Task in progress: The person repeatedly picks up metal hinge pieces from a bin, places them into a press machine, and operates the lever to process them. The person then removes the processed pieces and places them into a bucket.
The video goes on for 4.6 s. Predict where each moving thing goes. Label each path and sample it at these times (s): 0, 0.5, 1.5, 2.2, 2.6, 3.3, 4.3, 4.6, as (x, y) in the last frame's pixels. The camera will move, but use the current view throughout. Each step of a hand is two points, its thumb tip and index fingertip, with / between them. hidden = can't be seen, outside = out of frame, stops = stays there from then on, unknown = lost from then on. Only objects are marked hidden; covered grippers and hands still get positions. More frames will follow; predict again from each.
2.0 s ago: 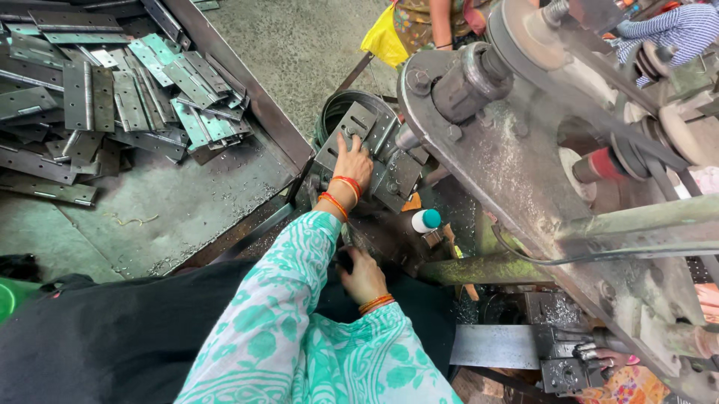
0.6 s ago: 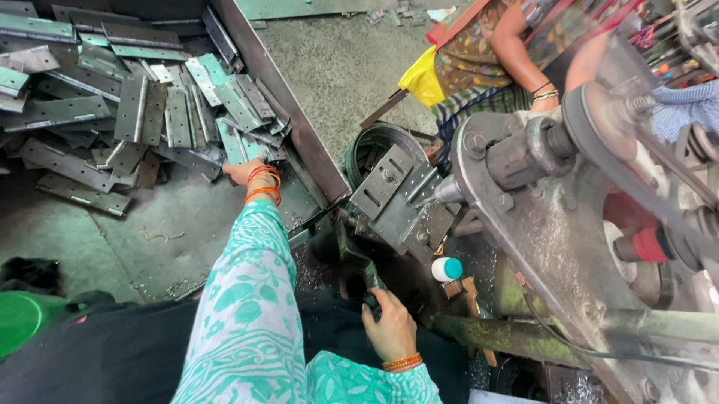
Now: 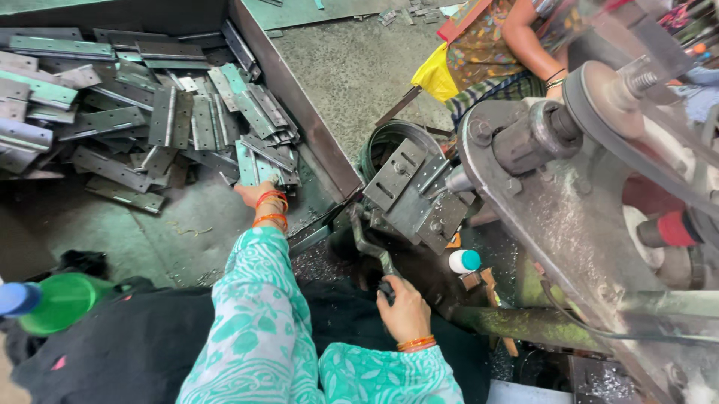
bent metal lever with black grip: (384, 264) (385, 274) (405, 275) (396, 271) (385, 278) (384, 269) (374, 289) (385, 276)
steel hinge: (256, 167) (246, 206) (399, 210) (423, 198) (422, 196) (424, 184) (432, 179) (421, 191)
left hand: (276, 178)/(242, 183) (251, 224)/(218, 215) (371, 208)/(362, 189) (385, 221)/(394, 211) (393, 219)/(391, 212) (403, 204)/(404, 195) (409, 197)/(407, 188) (393, 217)/(390, 211)
right hand: (380, 292)/(386, 279) (380, 292)/(387, 280) (378, 296)/(387, 280) (369, 302)/(380, 282) (362, 312)/(372, 290) (368, 299)/(379, 283) (350, 321)/(358, 301) (364, 303)/(373, 285)

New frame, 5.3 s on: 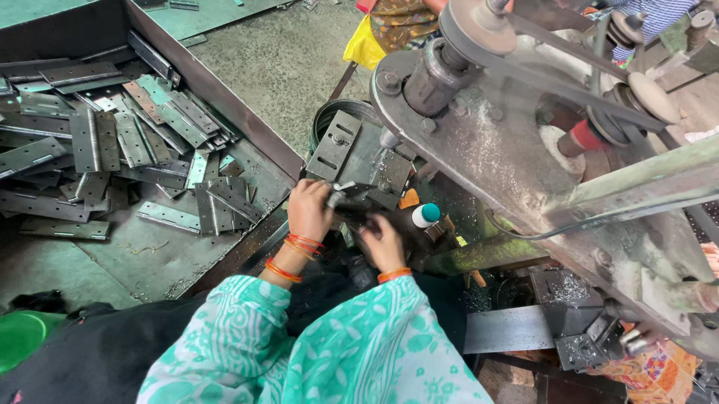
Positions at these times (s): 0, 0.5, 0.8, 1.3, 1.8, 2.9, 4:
bent metal lever with black grip: (351, 249) (351, 249) (351, 249) (341, 254) (336, 256) (333, 258) (330, 232)
steel hinge: (357, 205) (344, 194) (350, 178) (361, 168) (361, 159) (367, 141) (365, 144)
left hand: (330, 203)/(329, 190) (319, 181)/(313, 155) (337, 217)/(338, 196) (341, 199)/(343, 190) (345, 185)/(346, 176) (352, 169)/(350, 159) (244, 216)/(259, 207)
right hand: (362, 231)/(368, 218) (371, 203)/(373, 198) (349, 223)/(352, 206) (328, 292)/(334, 271) (325, 293)/(332, 269) (322, 294)/(325, 271) (337, 263)/(341, 249)

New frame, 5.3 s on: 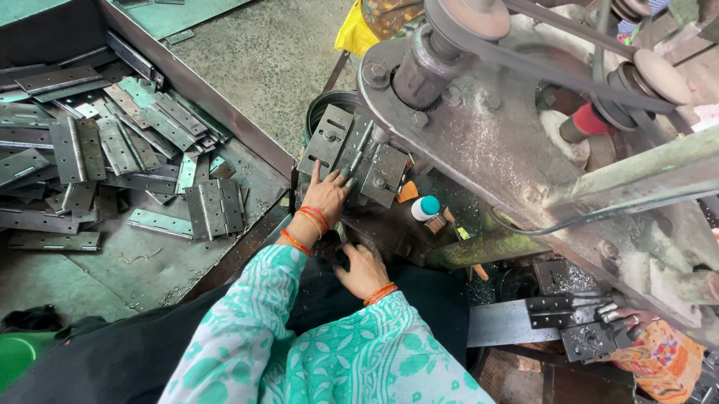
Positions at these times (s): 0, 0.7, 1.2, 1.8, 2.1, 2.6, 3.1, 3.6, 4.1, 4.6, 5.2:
bent metal lever with black grip: (342, 233) (341, 235) (342, 240) (340, 235) (338, 253) (337, 252) (340, 252) (344, 233) (344, 239) (344, 239) (341, 246)
steel hinge: (355, 165) (355, 158) (355, 153) (357, 145) (360, 140) (358, 134) (365, 133) (350, 177) (350, 200) (351, 184) (353, 164)
left hand: (337, 205)/(350, 183) (344, 185)/(341, 180) (346, 181)/(341, 176) (347, 172)/(346, 169) (352, 168)/(350, 167) (347, 162)/(345, 154) (352, 158)/(350, 152) (330, 213)/(330, 201) (321, 195)/(320, 183) (334, 182)/(327, 159) (335, 191)/(338, 184)
right hand: (336, 268)/(343, 249) (337, 270)/(344, 254) (338, 272)/(345, 251) (339, 269)/(347, 252) (327, 290)/(330, 269) (330, 289)/(332, 267) (329, 285)/(334, 264) (337, 266)/(344, 249) (365, 219)/(374, 205) (362, 213)/(364, 201) (332, 289)/(340, 261)

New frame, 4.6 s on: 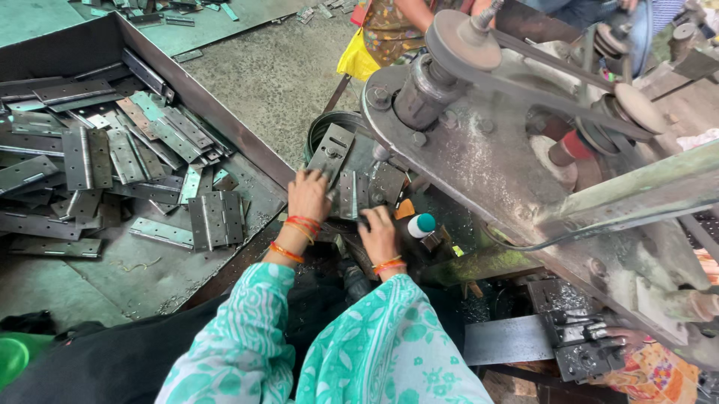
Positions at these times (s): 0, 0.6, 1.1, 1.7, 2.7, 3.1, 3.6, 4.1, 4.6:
bent metal lever with black grip: (342, 247) (339, 256) (339, 251) (338, 250) (335, 261) (333, 245) stops
steel hinge: (352, 195) (355, 176) (354, 169) (359, 157) stops
steel hinge: (207, 222) (207, 222) (207, 222) (207, 222) (207, 222) (208, 216) (208, 212) (207, 212) (261, 182)
left hand: (335, 193)/(329, 171) (335, 202)/(338, 196) (341, 192)/(340, 187) (349, 182)/(348, 178) (334, 193)/(335, 173) (228, 237)/(211, 220) (225, 232)/(218, 216) (221, 228)/(219, 205) (268, 191)/(253, 171)
right hand: (361, 224)/(363, 212) (329, 298)/(338, 271) (333, 287)/(341, 262) (333, 284)/(341, 262) (326, 296)/(337, 269) (330, 278)/(333, 259) stops

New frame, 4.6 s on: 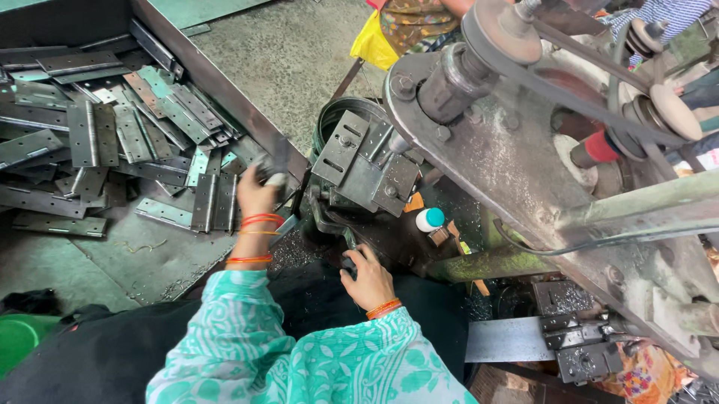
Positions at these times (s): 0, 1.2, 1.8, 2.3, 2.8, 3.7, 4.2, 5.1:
bent metal lever with black grip: (349, 238) (350, 255) (350, 245) (344, 257) (346, 246) (346, 251) (343, 261) (345, 238)
steel hinge: (275, 166) (376, 167) (373, 155) (370, 154) (375, 151) (378, 147) (382, 145) (359, 186)
left hand: (282, 176)/(267, 154) (357, 197)/(362, 184) (359, 184)/(356, 177) (358, 184)/(356, 176) (365, 175)/(362, 173) (365, 168)/(361, 164) (366, 166)/(364, 160) (342, 211)/(341, 203)
right hand: (342, 272)/(347, 255) (334, 295)/(341, 270) (339, 281)/(343, 262) (330, 293)/(335, 271) (338, 280)/(345, 260) (336, 285)/(342, 266) (327, 297)/(332, 278) (335, 266)/(343, 252)

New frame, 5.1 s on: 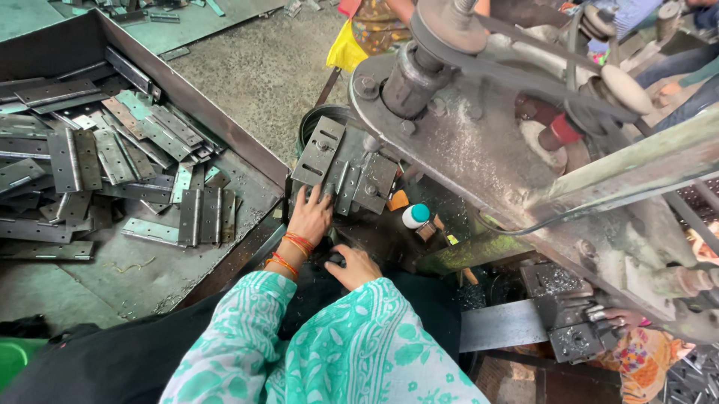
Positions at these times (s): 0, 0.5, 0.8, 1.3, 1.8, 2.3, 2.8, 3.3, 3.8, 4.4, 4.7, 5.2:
bent metal lever with black grip: (336, 238) (343, 239) (343, 239) (341, 237) (342, 236) (341, 246) (338, 254) (337, 259) (335, 236) stops
steel hinge: (343, 185) (362, 199) (352, 186) (350, 168) (352, 158) (354, 154) (355, 147) (362, 137) (355, 145) stops
left hand: (331, 212)/(329, 204) (337, 194)/(337, 186) (326, 184)/(321, 163) (332, 201)/(337, 188) (341, 187)/(339, 183) (345, 180)/(344, 175) (345, 187)/(343, 183) (349, 166)/(347, 161) (238, 216)/(223, 195) (211, 223)/(209, 210) (220, 225)/(216, 210) (229, 232)/(218, 206)
right hand: (328, 266)/(336, 252) (380, 207)/(384, 201) (367, 216)/(369, 206) (339, 274)/(345, 251) (340, 272)/(346, 250) (335, 282)/(340, 259) (327, 291)/(332, 269) (325, 295)/(328, 275) (336, 266)/(340, 249) stops

